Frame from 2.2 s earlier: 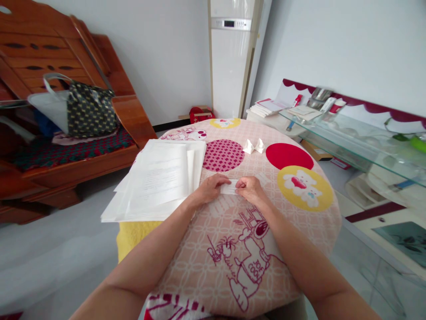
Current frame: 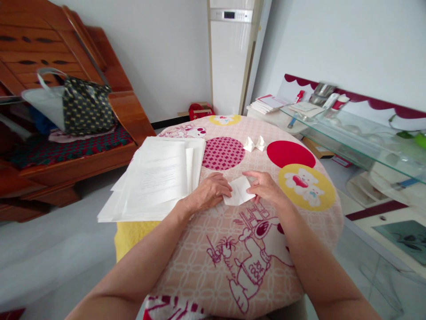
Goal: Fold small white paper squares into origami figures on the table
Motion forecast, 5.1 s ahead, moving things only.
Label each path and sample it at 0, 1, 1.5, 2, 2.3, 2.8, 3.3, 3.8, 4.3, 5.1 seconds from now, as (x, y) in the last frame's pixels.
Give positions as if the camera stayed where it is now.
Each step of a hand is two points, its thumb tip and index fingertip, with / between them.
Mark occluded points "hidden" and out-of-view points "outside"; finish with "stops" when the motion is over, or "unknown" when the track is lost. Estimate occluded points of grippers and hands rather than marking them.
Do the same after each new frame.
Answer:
left hand: (224, 196)/(232, 201) (228, 196)/(230, 198) (231, 191)/(229, 193) (232, 190)/(230, 191) (229, 190)/(229, 191) stops
right hand: (248, 191)/(241, 174) (241, 205)/(237, 211) (244, 209)/(244, 217) (243, 209)/(246, 218) (243, 209)/(244, 217) (243, 210)/(246, 218) (244, 209)/(244, 217) (243, 209)/(244, 216) (242, 208)/(243, 216) (240, 205)/(237, 211)

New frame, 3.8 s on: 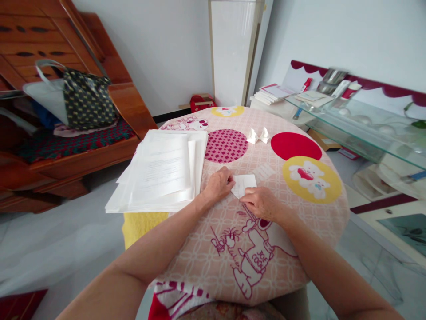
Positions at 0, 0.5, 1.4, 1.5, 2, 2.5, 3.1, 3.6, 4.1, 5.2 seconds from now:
left hand: (231, 181)/(231, 183) (231, 181)/(231, 183) (231, 181)/(231, 183) (231, 181)/(231, 183) (229, 185)/(234, 176) (217, 181)/(232, 175) (225, 185)/(233, 184) (225, 185)/(233, 185) (232, 190)/(236, 187) (231, 198)/(238, 203)
right hand: (246, 202)/(247, 209) (245, 201)/(246, 208) (243, 197)/(240, 203) (242, 198)/(239, 203) (241, 197)/(241, 205) (241, 197)/(241, 205) (235, 192)/(229, 193) (244, 199)/(242, 207) (249, 198)/(240, 200) (249, 183)/(246, 188)

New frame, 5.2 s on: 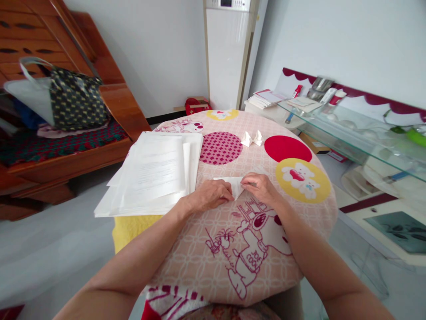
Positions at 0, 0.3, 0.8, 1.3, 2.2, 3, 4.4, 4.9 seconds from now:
left hand: (226, 200)/(233, 205) (226, 200)/(233, 206) (226, 198)/(236, 202) (225, 200)/(235, 202) (227, 204)/(233, 203) (227, 204)/(233, 203) (232, 197)/(235, 195) (230, 188)/(229, 178)
right hand: (243, 185)/(241, 189) (235, 182)/(234, 187) (237, 183)/(237, 187) (238, 183)/(238, 187) (238, 182)/(237, 186) (243, 187)/(238, 177) stops

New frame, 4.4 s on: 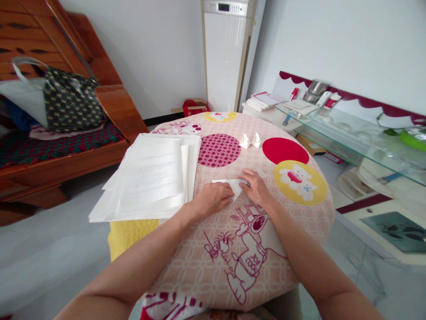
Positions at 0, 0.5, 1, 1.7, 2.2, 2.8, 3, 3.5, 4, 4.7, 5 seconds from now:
left hand: (231, 199)/(234, 198) (229, 190)/(228, 181) (227, 189)/(228, 179) (227, 188)/(231, 181) (223, 186)/(226, 182) (225, 189)/(226, 192) (224, 190)/(226, 193) (229, 194)/(227, 194) (230, 193)/(227, 195) (226, 192)/(222, 193) (216, 187)/(210, 186)
right hand: (241, 183)/(236, 179) (240, 184)/(236, 180) (242, 185)/(238, 181) (242, 184)/(239, 183) (240, 184)/(238, 187) (239, 189)/(236, 195) (239, 191)/(238, 198) (236, 184)/(234, 185) (251, 185)/(249, 185) (236, 187)/(232, 189) (236, 187)/(232, 191)

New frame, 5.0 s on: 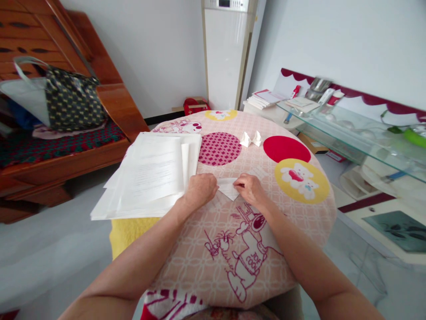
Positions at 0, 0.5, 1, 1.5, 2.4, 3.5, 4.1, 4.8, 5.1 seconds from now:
small white folded paper: (229, 188) (231, 188) (232, 187) (234, 179) (232, 187) stops
left hand: (217, 186)/(211, 185) (222, 186)/(223, 181) (224, 184)/(220, 187) (224, 178)/(225, 181) (223, 189)/(222, 191) (220, 188)/(216, 189) stops
right hand: (237, 186)/(233, 190) (238, 186)/(233, 182) (242, 185)/(237, 177) (246, 179)/(242, 184) (240, 191)/(241, 197) (245, 193)/(249, 197) stops

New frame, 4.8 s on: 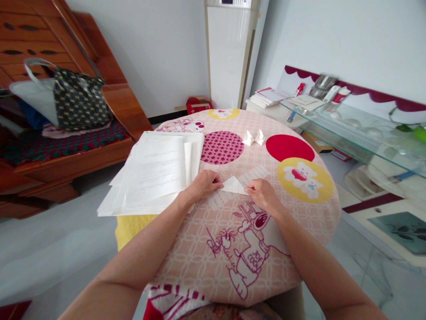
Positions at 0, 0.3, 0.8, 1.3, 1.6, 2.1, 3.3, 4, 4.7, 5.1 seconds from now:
small white folded paper: (233, 186) (233, 186) (233, 185) (236, 186) (236, 185) (235, 184) (233, 185) (234, 180) (234, 167) (228, 168)
left hand: (221, 185)/(219, 188) (221, 185)/(218, 188) (221, 185)/(218, 187) (221, 187)/(227, 189) (229, 187)/(229, 187) (230, 189)/(229, 187) (213, 183)/(223, 180) (232, 176)/(230, 175) (217, 156)/(215, 159) (228, 165)/(222, 172)
right hand: (249, 189)/(250, 195) (248, 189)/(249, 195) (248, 189)/(249, 194) (248, 190)/(244, 189) (242, 189)/(243, 191) (244, 192)/(242, 191) (254, 187)/(252, 187) (235, 184)/(239, 185) (240, 166)/(242, 173) (233, 171)/(233, 177)

